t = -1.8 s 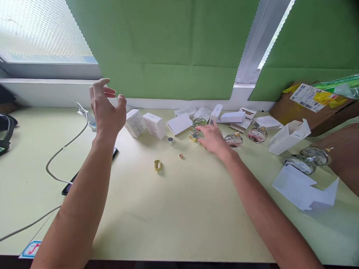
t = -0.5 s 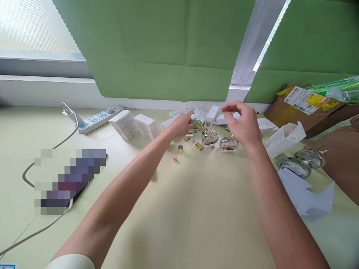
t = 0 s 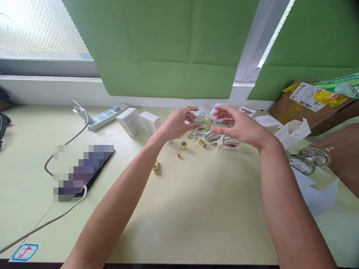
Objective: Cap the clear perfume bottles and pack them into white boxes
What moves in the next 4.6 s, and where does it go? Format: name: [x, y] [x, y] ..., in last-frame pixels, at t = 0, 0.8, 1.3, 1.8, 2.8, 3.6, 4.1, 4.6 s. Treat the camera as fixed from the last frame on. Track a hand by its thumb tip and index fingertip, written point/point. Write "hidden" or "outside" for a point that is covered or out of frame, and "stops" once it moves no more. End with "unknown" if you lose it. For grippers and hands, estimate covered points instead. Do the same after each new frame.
clear perfume bottle with pale green tint: [202, 125] [203, 162] stops
small gold spray nozzle: [190, 137] [190, 137] [190, 137] [185, 147] hidden hidden hidden hidden
left hand: [200, 125]/[198, 111] [192, 137]/[196, 137] [193, 137]/[196, 138] [193, 141]/[192, 142] [206, 152]/[206, 154] [208, 153]/[205, 154] [208, 155]/[202, 153] [208, 155]/[200, 153]
right hand: [214, 129]/[214, 108] [207, 167]/[204, 146] [206, 166]/[204, 147] [206, 173]/[201, 150] [204, 167]/[200, 154] stops

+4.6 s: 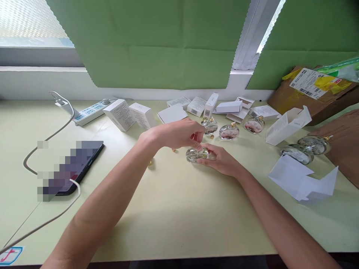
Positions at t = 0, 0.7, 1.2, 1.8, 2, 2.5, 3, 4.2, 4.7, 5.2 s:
white box with rose picture: [288, 126] [288, 126] [288, 126] [288, 126] [288, 126] [288, 126] [288, 126] [288, 126] [287, 127] [314, 99]
small gold spray nozzle: hidden hidden hidden hidden hidden [198, 142] [198, 138] [188, 124] [184, 127] [181, 129]
left hand: [202, 148]/[194, 146] [202, 148]/[194, 147] [200, 147]/[193, 147] [192, 143]/[194, 148] [194, 143]/[193, 148] [199, 143]/[197, 148] [201, 147]/[197, 147] [194, 133]/[192, 133] [182, 126]/[184, 124] [219, 125]/[221, 116]
right hand: [198, 160]/[195, 150] [198, 160]/[195, 151] [198, 160]/[195, 150] [198, 160]/[194, 151] [197, 160]/[194, 150] [197, 160]/[193, 149] [198, 160]/[193, 148] [200, 165]/[196, 145] [281, 127]/[321, 113] [313, 109]/[330, 93]

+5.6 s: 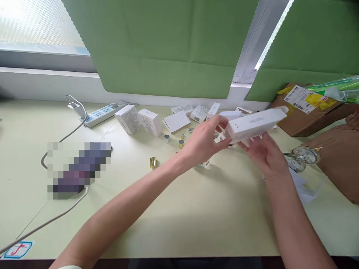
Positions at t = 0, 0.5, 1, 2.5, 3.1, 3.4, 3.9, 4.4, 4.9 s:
clear perfume bottle with pale green tint: [202, 162] [202, 162] [202, 162] [202, 162] [199, 158] [185, 130] [174, 132] stops
white box with rose picture: [255, 125] [263, 142] [259, 147] [265, 153] [237, 178] [237, 178] [234, 178] [228, 179] [227, 183]
left hand: [232, 140]/[231, 128] [247, 161]/[237, 159] [242, 181]/[248, 177] [237, 175]/[241, 172] [201, 158]/[207, 142] [189, 131]/[190, 111] [179, 130]/[177, 115] [178, 133]/[176, 118] [214, 171]/[217, 156]
right hand: [266, 134]/[261, 124] [273, 147]/[260, 126] [274, 157]/[250, 132] [271, 157]/[256, 139] [235, 173]/[224, 151] [231, 170]/[222, 151] [227, 169]/[222, 149] [220, 153]/[218, 149] [214, 147]/[210, 141]

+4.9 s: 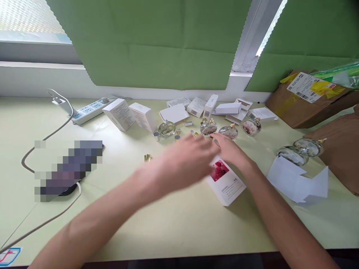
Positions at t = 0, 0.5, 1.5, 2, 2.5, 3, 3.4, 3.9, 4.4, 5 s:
clear perfume bottle with pink tint: [228, 132] [228, 132] [230, 133] [216, 126] [203, 160] [204, 161] [203, 161] [201, 160] stops
white box with rose picture: [225, 182] [217, 176] [237, 146] stops
small gold spray nozzle: [215, 138] [217, 139] [258, 131] [237, 136] [214, 142] [207, 153] [207, 153] hidden hidden hidden
left hand: [211, 168]/[215, 153] [234, 207]/[233, 182] [230, 134]/[229, 131] [218, 129]/[216, 123] [202, 166]/[203, 156] [204, 167]/[205, 153] [202, 165]/[205, 150] [202, 165]/[211, 154] [201, 161]/[208, 151] [201, 161]/[208, 151]
right hand: [212, 142]/[208, 136] [220, 143]/[216, 138] [261, 132]/[257, 122] [221, 154]/[216, 150] [217, 144]/[217, 136] [212, 157]/[210, 147] [209, 159]/[206, 150] [208, 166]/[200, 152] [204, 162]/[197, 143] [204, 162]/[197, 144]

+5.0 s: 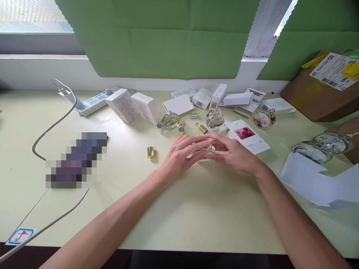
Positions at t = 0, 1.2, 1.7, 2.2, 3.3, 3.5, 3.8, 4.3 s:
gold bottle cap: [181, 132] [181, 132] [182, 133] [182, 135] [195, 144] [199, 144] [197, 144] [196, 143]
left hand: [205, 154]/[213, 143] [174, 133]/[177, 120] [184, 140]/[184, 128] [183, 138]/[184, 134] [196, 146]/[197, 142] [196, 147]/[206, 137] [196, 146]/[204, 133] [195, 145]/[201, 136]
right hand: [208, 155]/[201, 136] [209, 165]/[201, 142] [207, 161]/[200, 143] [204, 161]/[197, 145] [202, 160]/[196, 145] [199, 159]/[195, 151] [198, 159]/[194, 152] [197, 159]/[193, 154]

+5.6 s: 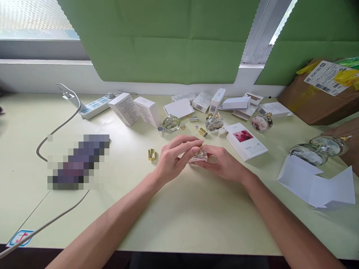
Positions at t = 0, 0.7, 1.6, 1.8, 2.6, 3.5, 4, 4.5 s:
clear perfume bottle with pink tint: [197, 156] [199, 155] [198, 155] [198, 154] [193, 147] stops
white box with rose picture: [246, 141] [246, 141] [246, 141] [243, 141] [239, 161] [228, 180] [217, 188] [214, 193]
white folded cardboard insert: [315, 184] [315, 184] [315, 184] [315, 184] [315, 184] [315, 184] [299, 156] [288, 137]
gold bottle cap: hidden [200, 150] [200, 145] [200, 145] [194, 137] stops
left hand: [195, 150]/[205, 144] [202, 158]/[208, 143] [202, 162]/[201, 136] [201, 160]/[201, 137] [199, 153]/[192, 129] [215, 175]/[217, 164] [212, 169]/[212, 161] [217, 175]/[219, 153]
right hand: [197, 162]/[193, 158] [200, 159]/[196, 157] [235, 132]/[242, 121] [231, 145]/[245, 124] [258, 176]/[228, 145] [217, 151]/[208, 136] unknown

